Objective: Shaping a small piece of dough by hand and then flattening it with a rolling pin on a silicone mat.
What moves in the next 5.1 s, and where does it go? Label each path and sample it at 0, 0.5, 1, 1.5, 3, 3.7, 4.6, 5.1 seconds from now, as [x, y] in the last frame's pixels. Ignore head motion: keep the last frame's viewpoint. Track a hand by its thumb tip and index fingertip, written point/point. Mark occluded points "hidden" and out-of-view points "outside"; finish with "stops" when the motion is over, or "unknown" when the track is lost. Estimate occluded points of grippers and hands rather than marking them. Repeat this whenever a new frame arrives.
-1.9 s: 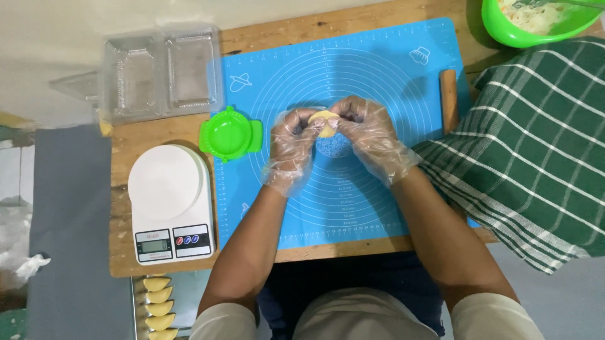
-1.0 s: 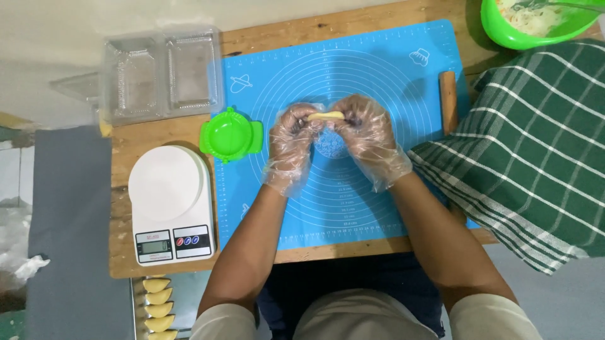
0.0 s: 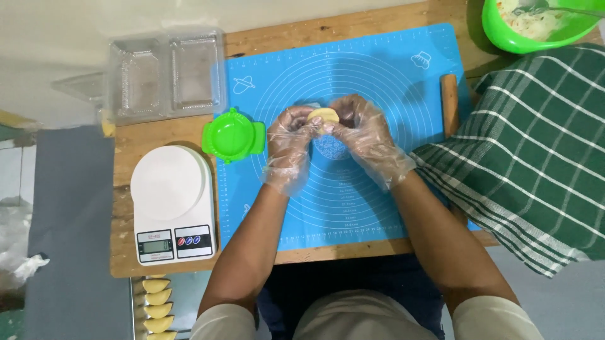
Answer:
small yellow dough disc: [323, 117] [325, 115] [327, 120] [335, 122] [324, 123] stops
left hand: [326, 118]/[316, 106] [327, 121]/[320, 103] [320, 118]/[320, 113] [330, 127]/[327, 121] [321, 117]/[320, 115] [331, 122]/[318, 103] [324, 120]/[319, 109] [331, 123]/[326, 114]
right hand: [315, 127]/[325, 108] [321, 120]/[333, 115] [328, 120]/[334, 114] [324, 118]/[328, 109] [332, 124]/[334, 118] [322, 128]/[328, 120] [325, 125]/[331, 108] [327, 125]/[328, 110]

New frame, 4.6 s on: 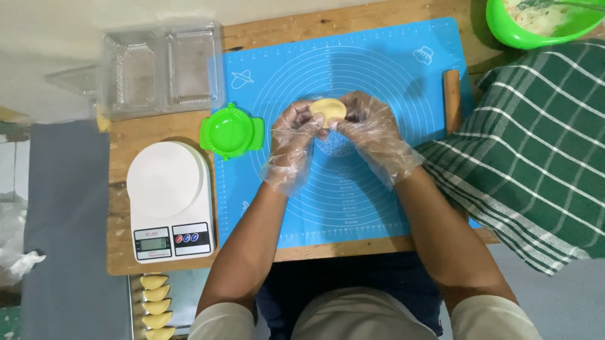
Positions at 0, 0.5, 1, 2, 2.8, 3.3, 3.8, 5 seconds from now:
left hand: [326, 115]/[321, 104] [333, 119]/[327, 110] [329, 117]/[324, 109] [332, 117]/[327, 103] [330, 117]/[324, 108] [339, 119]/[333, 116] [329, 117]/[328, 119] [336, 120]/[327, 110]
right hand: [327, 121]/[334, 103] [329, 121]/[330, 106] [330, 120]/[336, 111] [326, 120]/[331, 111] [321, 117]/[327, 107] [326, 112]/[330, 109] [330, 106]/[329, 102] [325, 116]/[330, 110]

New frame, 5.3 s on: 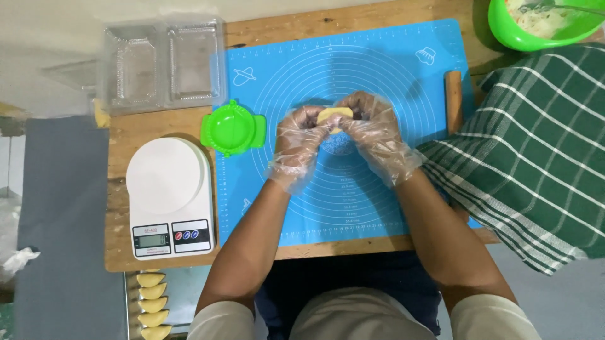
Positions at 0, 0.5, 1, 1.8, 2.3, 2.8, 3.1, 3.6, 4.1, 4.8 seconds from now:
left hand: [344, 117]/[335, 112] [340, 113]/[331, 100] [332, 112]/[327, 103] [335, 118]/[329, 107] [326, 115]/[324, 108] [339, 117]/[330, 102] [326, 110]/[325, 110] [327, 116]/[325, 110] [331, 116]/[329, 111] [325, 113]/[323, 102]

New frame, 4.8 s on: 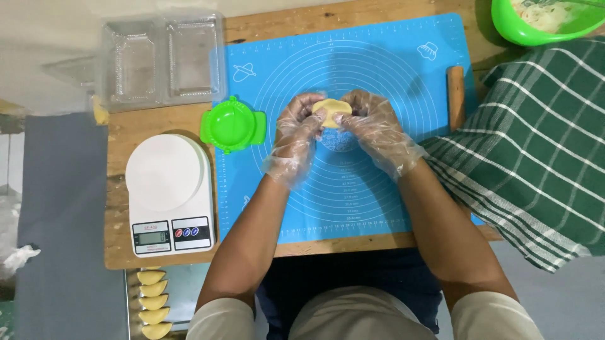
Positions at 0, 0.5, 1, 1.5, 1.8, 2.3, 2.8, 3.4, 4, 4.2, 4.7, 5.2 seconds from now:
left hand: [326, 109]/[324, 97] [319, 108]/[319, 107] [326, 110]/[328, 112] [337, 114]/[336, 114] [338, 115]/[338, 118] [329, 107]/[332, 110] [325, 104]/[325, 97] [339, 113]/[333, 101] [331, 110]/[323, 98] [340, 113]/[330, 93] [332, 106]/[328, 98] [339, 112]/[332, 101]
right hand: [334, 118]/[332, 111] [331, 120]/[333, 111] [333, 112]/[335, 105] [328, 111]/[333, 102] [339, 100]/[338, 103] [331, 103]/[337, 96] [326, 119]/[335, 104] [332, 104]/[333, 106] [335, 106]/[340, 96] [327, 112]/[332, 103] [333, 116]/[331, 109] [332, 111]/[331, 107]

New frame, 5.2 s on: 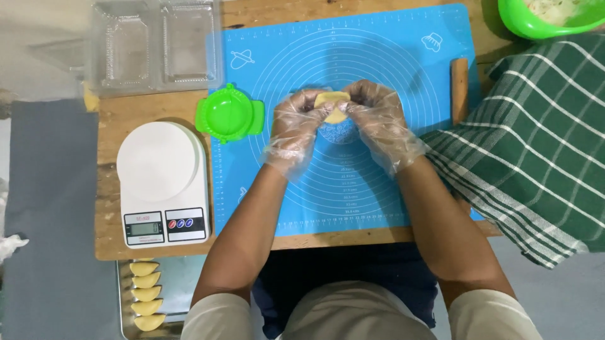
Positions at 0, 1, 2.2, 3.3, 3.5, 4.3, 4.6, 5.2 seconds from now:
left hand: [341, 103]/[334, 91] [335, 107]/[330, 95] [331, 97]/[326, 92] [338, 106]/[334, 105] [329, 98]/[328, 99] [338, 106]/[330, 93] [348, 113]/[340, 102] [334, 104]/[325, 89]
right hand: [334, 101]/[333, 98] [330, 106]/[336, 96] [333, 106]/[336, 89] [334, 95]/[335, 97] [332, 96]/[333, 92] [329, 101]/[331, 94] [336, 89]/[339, 92] [329, 106]/[338, 101]

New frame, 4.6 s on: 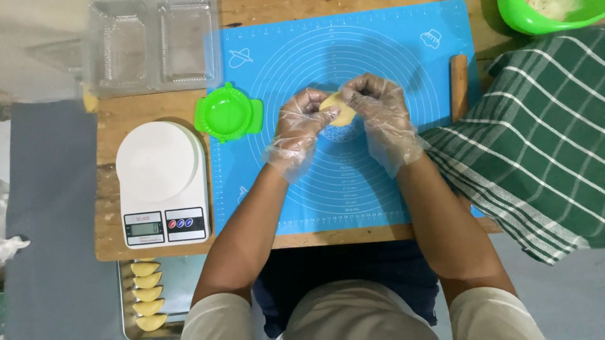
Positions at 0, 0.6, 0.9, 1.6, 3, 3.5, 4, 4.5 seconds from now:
small yellow dough disc: [338, 109] [329, 99] [329, 96] [334, 100] [325, 98] [329, 103] [335, 107] [331, 102]
left hand: [346, 111]/[338, 100] [333, 103]/[324, 87] [332, 102]/[325, 88] [334, 110]/[330, 91] [331, 100]/[321, 86] [330, 98]/[325, 93] [332, 100]/[329, 97] [324, 88]/[325, 84]
right hand: [335, 87]/[337, 90] [327, 104]/[337, 99] [326, 106]/[336, 93] [343, 82]/[340, 92] [328, 107]/[334, 97] [327, 107]/[332, 99] [342, 91]/[342, 98] [333, 98]/[337, 91]

